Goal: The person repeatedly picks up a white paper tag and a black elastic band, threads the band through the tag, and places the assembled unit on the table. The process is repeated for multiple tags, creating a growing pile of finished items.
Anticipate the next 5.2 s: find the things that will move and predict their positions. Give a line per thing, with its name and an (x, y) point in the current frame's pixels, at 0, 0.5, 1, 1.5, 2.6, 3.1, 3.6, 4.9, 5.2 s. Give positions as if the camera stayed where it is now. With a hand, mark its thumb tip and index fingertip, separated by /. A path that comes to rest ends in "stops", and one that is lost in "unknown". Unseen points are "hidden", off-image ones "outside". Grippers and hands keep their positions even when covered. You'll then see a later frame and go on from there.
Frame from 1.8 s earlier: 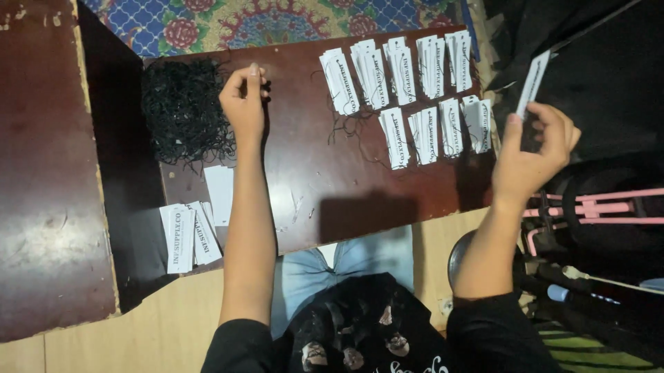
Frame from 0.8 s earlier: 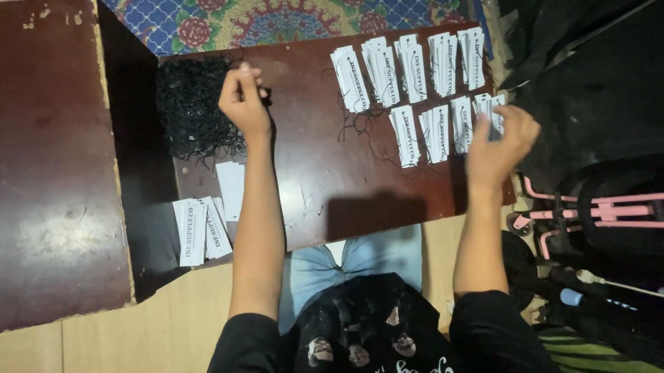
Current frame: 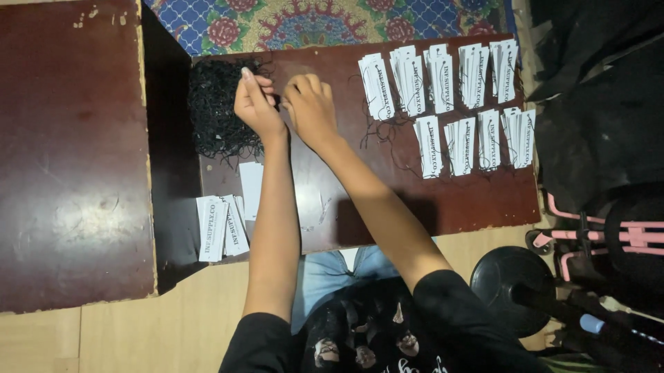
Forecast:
white paper tag: (251, 189) (251, 189) (251, 189) (251, 189) (251, 189) (251, 189) (251, 189) (324, 85) (317, 91)
black elastic band: (280, 99) (324, 90) (314, 90) (316, 88) (312, 79) (307, 81) (303, 85) (308, 93) (296, 87)
left hand: (242, 72)/(270, 85) (318, 83)/(315, 99) (278, 74)/(259, 56) (310, 84)/(308, 58) (308, 82)/(315, 77) (306, 82)/(307, 83) (306, 80)/(303, 79) (305, 80)/(305, 69) (301, 79)/(295, 60)
right hand: (286, 103)/(288, 100) (335, 80)/(332, 73) (332, 79)/(332, 73) (317, 86)/(325, 92) (328, 96)/(321, 68) (326, 94)/(319, 67) (293, 112)/(282, 112) (329, 87)/(330, 94) (314, 102)/(322, 102)

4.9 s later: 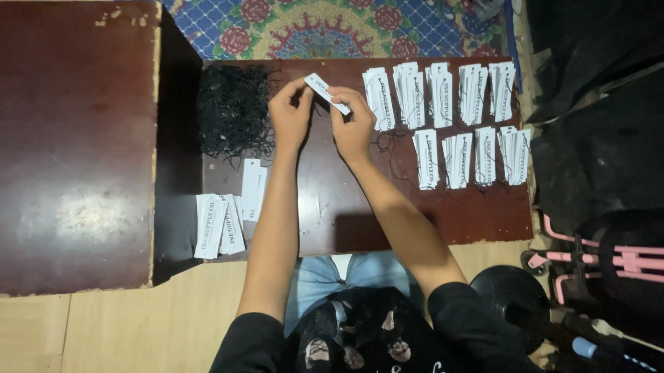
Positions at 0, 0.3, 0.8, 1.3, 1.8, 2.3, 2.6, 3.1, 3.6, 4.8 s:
white paper tag: (328, 94) (321, 100) (330, 102) (332, 104) (342, 105) (324, 106) (315, 95) (310, 90) (311, 91) (391, 161)
black elastic band: (312, 102) (301, 95) (315, 96) (318, 99) (330, 102) (327, 94) (317, 101) (306, 91) (307, 92) hidden
left hand: (310, 89)/(310, 78) (306, 88)/(301, 69) (314, 90)/(307, 66) (315, 93)/(312, 68) (327, 101)/(331, 76) (301, 86)/(294, 69) (287, 81)/(276, 69) (281, 79)/(271, 71) (282, 78)/(271, 71) (243, 88)/(269, 94)
right hand: (332, 97)/(333, 103) (317, 110)/(325, 110) (335, 112)/(323, 83) (329, 105)/(324, 85) (342, 97)/(338, 96) (347, 99)/(342, 103) (347, 97)/(349, 103) (321, 113)/(326, 97) (322, 114)/(327, 103) (328, 152)/(332, 144)

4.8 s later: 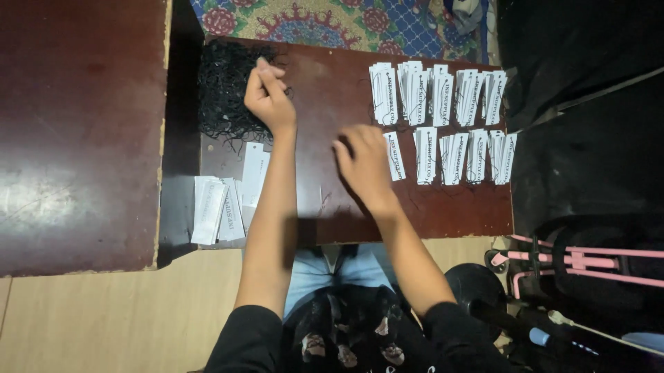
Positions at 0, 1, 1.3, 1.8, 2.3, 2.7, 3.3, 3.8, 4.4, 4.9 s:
black elastic band: hidden (332, 88) (333, 79) (337, 82) (312, 84) (315, 87) (334, 82) (333, 86) (315, 83) (340, 86)
left hand: (260, 67)/(283, 78) (320, 74)/(314, 102) (316, 68)/(311, 56) (333, 85)/(340, 72) (285, 69)/(290, 59) (274, 69)/(278, 56) (332, 80)/(336, 80) (331, 79)/(331, 93) (289, 66)/(297, 86) (330, 109)/(320, 115)
right hand: (337, 142)/(341, 135) (356, 84)/(350, 84) (348, 81)/(351, 74) (340, 82)/(339, 77) (333, 91)/(330, 86) (335, 91)/(330, 86) (334, 88)/(331, 87) (338, 87)/(333, 88) (335, 87)/(327, 82) (361, 79)/(355, 68)

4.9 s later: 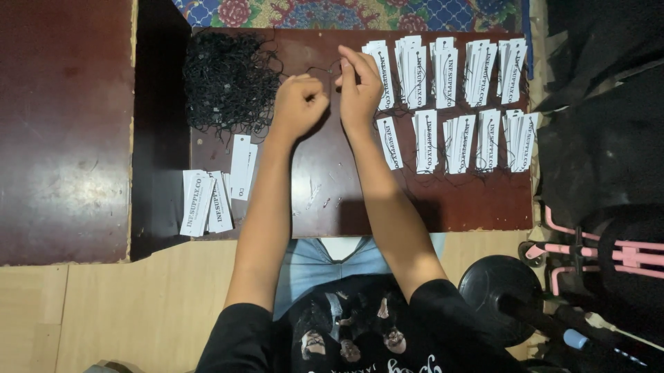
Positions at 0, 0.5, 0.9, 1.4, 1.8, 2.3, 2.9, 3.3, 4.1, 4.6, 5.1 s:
white paper tag: (240, 165) (240, 165) (240, 165) (240, 165) (238, 172) (283, 96) (335, 84) (335, 85) (331, 93) (320, 77) (313, 71)
black elastic band: (325, 70) (325, 73) (331, 78) (324, 90) (323, 93) (323, 83) (324, 70) (321, 71) (331, 68) (329, 71) (314, 66)
left hand: (317, 96)/(305, 104) (323, 70)/(322, 46) (330, 77)/(335, 67) (312, 72)/(287, 96) (318, 66)/(320, 78) (324, 70)/(322, 73) (323, 72)/(328, 68) (322, 73)/(328, 67) (327, 72)/(333, 68) (304, 63)/(309, 61) (294, 57)/(298, 57)
right hand: (348, 61)/(340, 49) (335, 67)/(331, 48) (338, 64)/(331, 49) (244, 130)/(253, 122) (239, 171)/(245, 136) (279, 98)/(278, 85) (329, 74)/(329, 68) (330, 75)/(329, 65) (340, 71)/(334, 71) (344, 74)/(341, 78) (332, 78)/(332, 74)

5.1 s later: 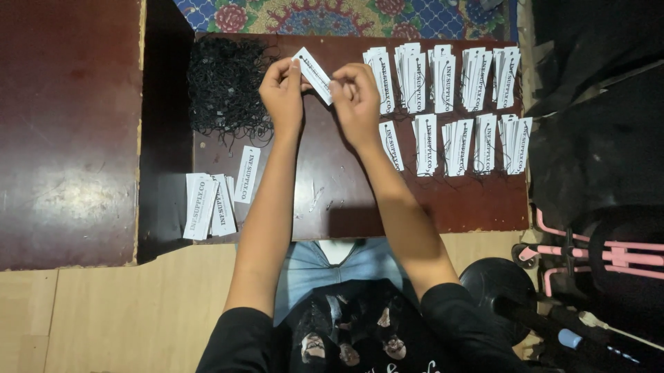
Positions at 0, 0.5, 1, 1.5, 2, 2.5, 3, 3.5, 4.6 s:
white paper tag: (314, 76) (317, 76) (377, 122) (390, 146) stops
black elastic band: (315, 72) (315, 74) (376, 115) (389, 143) hidden hidden hidden hidden hidden
left hand: (295, 63)/(299, 63) (299, 62)/(303, 62) (298, 56)/(309, 63) (291, 56)/(304, 66) (271, 52)/(288, 68) (326, 65)/(316, 100) (313, 65)/(316, 85) (300, 60)/(307, 65) (278, 58)/(287, 56)
right hand: (334, 83)/(334, 79) (320, 93)/(322, 80) (368, 128)/(377, 115) (384, 154)/(393, 146) (332, 112)/(333, 101) (328, 80)/(331, 81) (320, 78)/(319, 78) (321, 87)/(323, 92) (322, 94)/(323, 97)

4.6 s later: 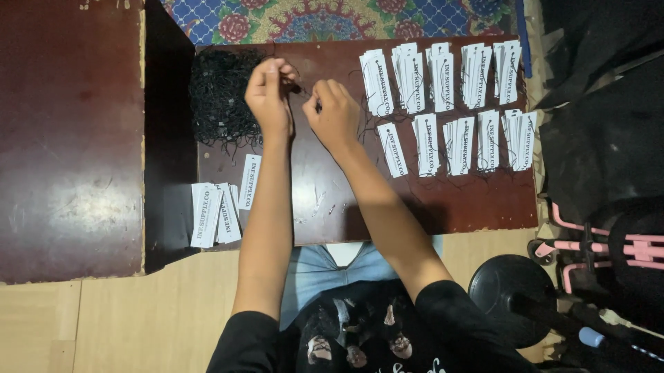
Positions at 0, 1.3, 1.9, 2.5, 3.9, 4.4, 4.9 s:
white paper tag: (249, 182) (249, 182) (246, 192) (242, 161) (330, 68) (337, 101) (330, 94)
black elastic band: (300, 91) (322, 91) (325, 91) (325, 92) (312, 73) (318, 78) (319, 85)
left hand: (273, 67)/(282, 65) (319, 85)/(324, 88) (319, 86)/(324, 89) (320, 84)/(325, 88) (311, 75)/(316, 73) (316, 79)/(321, 75) (322, 87)/(331, 85)
right hand: (319, 99)/(320, 102) (246, 181)/(246, 152) (247, 180)/(254, 154) (239, 154)/(238, 134) (339, 74)/(346, 72) (340, 90)/(341, 68) (331, 93)/(321, 82)

